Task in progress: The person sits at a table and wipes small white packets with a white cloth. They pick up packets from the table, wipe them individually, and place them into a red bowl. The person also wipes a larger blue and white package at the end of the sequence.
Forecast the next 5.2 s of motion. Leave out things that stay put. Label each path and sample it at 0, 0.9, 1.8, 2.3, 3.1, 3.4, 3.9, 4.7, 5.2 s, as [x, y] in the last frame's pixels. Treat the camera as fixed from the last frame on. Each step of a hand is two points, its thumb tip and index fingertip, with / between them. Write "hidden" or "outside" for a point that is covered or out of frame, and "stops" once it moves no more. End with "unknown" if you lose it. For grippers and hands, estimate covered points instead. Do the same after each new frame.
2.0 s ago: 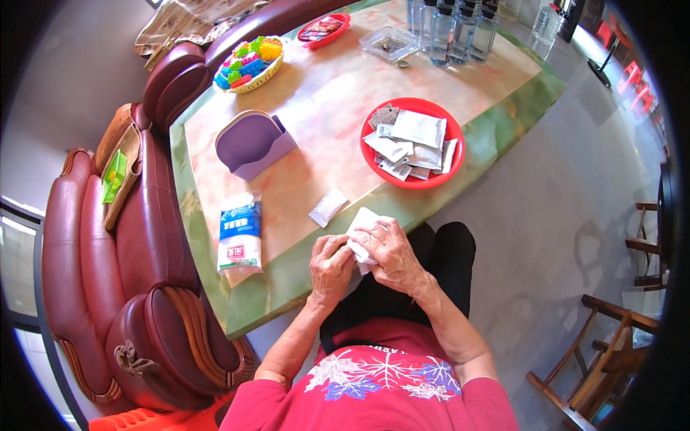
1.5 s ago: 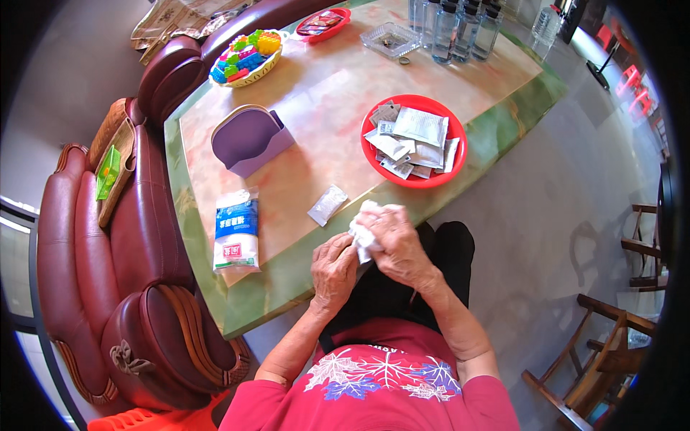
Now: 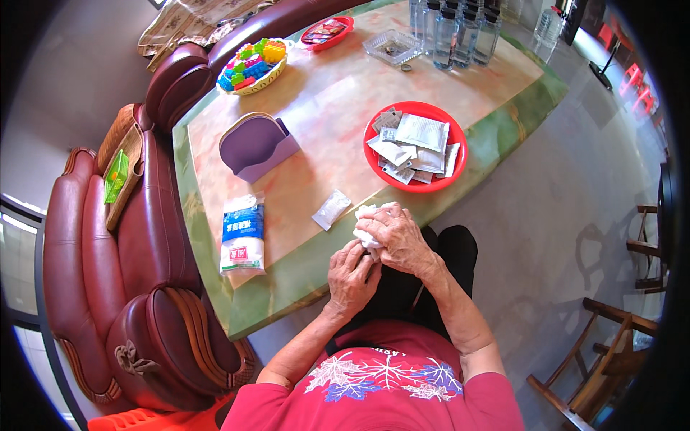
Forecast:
crumpled white cloth: [370, 225] [384, 219] [395, 219] [372, 232] [357, 233] [399, 226] [367, 232] [389, 223] [386, 224]
small white packet: hidden [370, 234] [374, 234] [371, 251] [368, 237] [367, 231] [354, 233] [396, 158] [405, 150]
left hand: [377, 263]/[374, 255] [378, 261]/[376, 248] [370, 259]/[370, 253] [371, 262]/[369, 257] [347, 233]/[343, 226] [350, 234]/[342, 225] [347, 232]/[345, 227] [371, 153]/[368, 148] [364, 143]/[359, 134]
right hand: [375, 243]/[362, 225] [386, 228]/[376, 209] [395, 228]/[388, 207] [378, 246]/[365, 224] [362, 247]/[353, 222] [401, 239]/[393, 212] [373, 249]/[366, 221] [391, 225]/[393, 207] [388, 234]/[391, 208]

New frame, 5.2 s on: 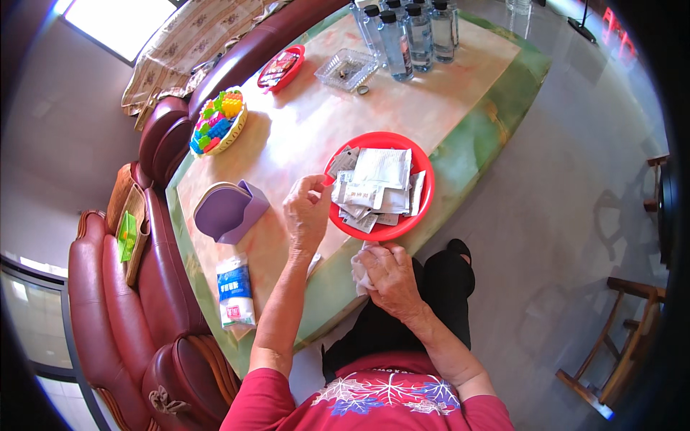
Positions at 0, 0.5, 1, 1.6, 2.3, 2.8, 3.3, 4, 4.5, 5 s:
crumpled white cloth: [361, 269] [366, 267] [368, 263] [332, 278] [363, 291] [350, 284] [342, 255] [332, 281] [329, 278] [348, 311]
small white packet: [314, 263] [314, 263] [325, 268] [331, 281] [339, 298] [328, 282] [331, 282] hidden hidden [333, 277]
left hand: [327, 188]/[321, 180] [317, 275]/[301, 266] [324, 279]/[317, 260] [336, 301]/[323, 277] [349, 307]/[344, 295] [326, 281]/[323, 272] [327, 279]/[326, 269] stops
right hand: [367, 277]/[363, 254] [371, 271]/[367, 248] [374, 266]/[366, 245] [338, 290]/[325, 272] [368, 295]/[354, 280] [355, 291]/[344, 268] [347, 266]/[332, 245] [343, 293]/[324, 276] [341, 288]/[322, 270] [354, 312]/[335, 297]

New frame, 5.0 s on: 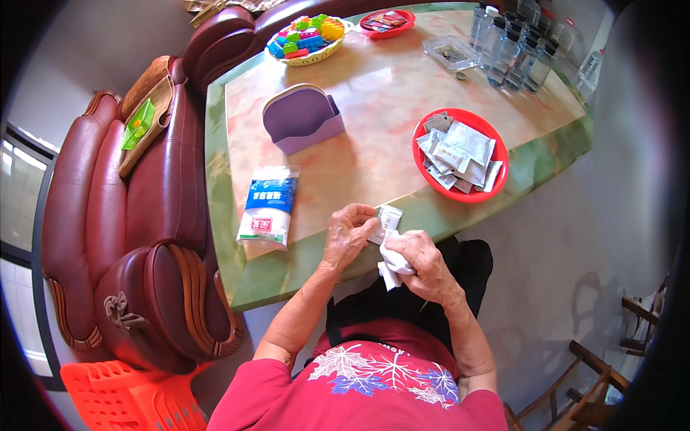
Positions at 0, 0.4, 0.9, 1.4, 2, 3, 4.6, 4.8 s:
crumpled white cloth: [392, 261] [381, 228] [388, 230] [395, 253] [390, 234] [408, 237] [374, 203] [335, 249]
small white packet: [385, 223] [381, 223] [377, 223] [387, 226] [379, 223] [442, 131] stops
blue and white salt bag: [268, 206] [268, 206] [268, 206] [268, 206] [268, 206] hidden [369, 247] [383, 233]
left hand: [376, 220]/[374, 214] [374, 219]/[374, 213] [373, 218]/[371, 212] [376, 219]/[371, 214] [374, 218]/[370, 213] [426, 122]/[426, 115] [380, 284]/[341, 224] [380, 279]/[330, 224]
right hand: [395, 264]/[388, 241] [382, 241]/[380, 217] [392, 246]/[391, 218] [398, 257]/[395, 233] [391, 248]/[391, 222] [406, 246]/[410, 225] [372, 217]/[374, 192] [340, 252]/[335, 230]

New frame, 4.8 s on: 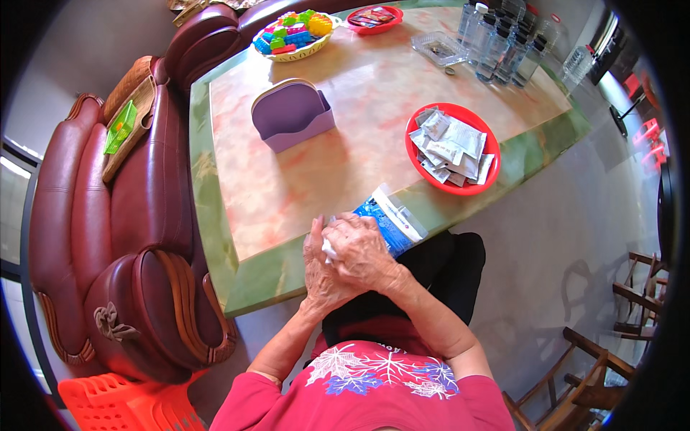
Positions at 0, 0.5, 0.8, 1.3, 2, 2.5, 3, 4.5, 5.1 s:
crumpled white cloth: [330, 248] [377, 217] [406, 249] [330, 261] [342, 274] [425, 234] [441, 237] [402, 223] [371, 199]
blue and white salt bag: [379, 230] [368, 238] [374, 234] [374, 230] [375, 234] [376, 239] [359, 219] [357, 233] [351, 232]
left hand: [376, 276]/[324, 222] [375, 277]/[345, 223] [374, 277]/[343, 223] [366, 286]/[311, 218] [347, 268]/[329, 216] [367, 297]/[362, 240] [325, 219]/[333, 207] [341, 245]/[341, 227] [334, 247]/[337, 221]
right hand: [335, 250]/[328, 227] [378, 229]/[382, 203] [404, 253]/[412, 226] [334, 265]/[327, 242] [342, 276]/[335, 260] [420, 238]/[425, 217] [429, 242]/[444, 213] [396, 233]/[402, 206] [363, 219]/[365, 189]

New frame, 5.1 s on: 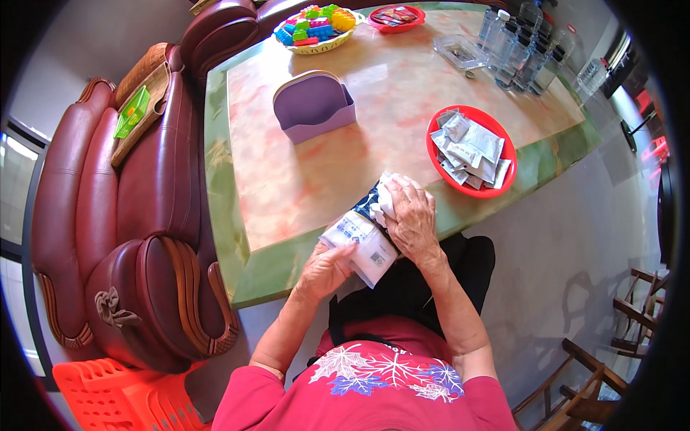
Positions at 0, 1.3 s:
crumpled white cloth: [388, 196] [363, 237]
left hand: [349, 241]/[353, 216] [328, 225]/[355, 219]
right hand: [378, 215]/[382, 185] [365, 250]/[366, 221]

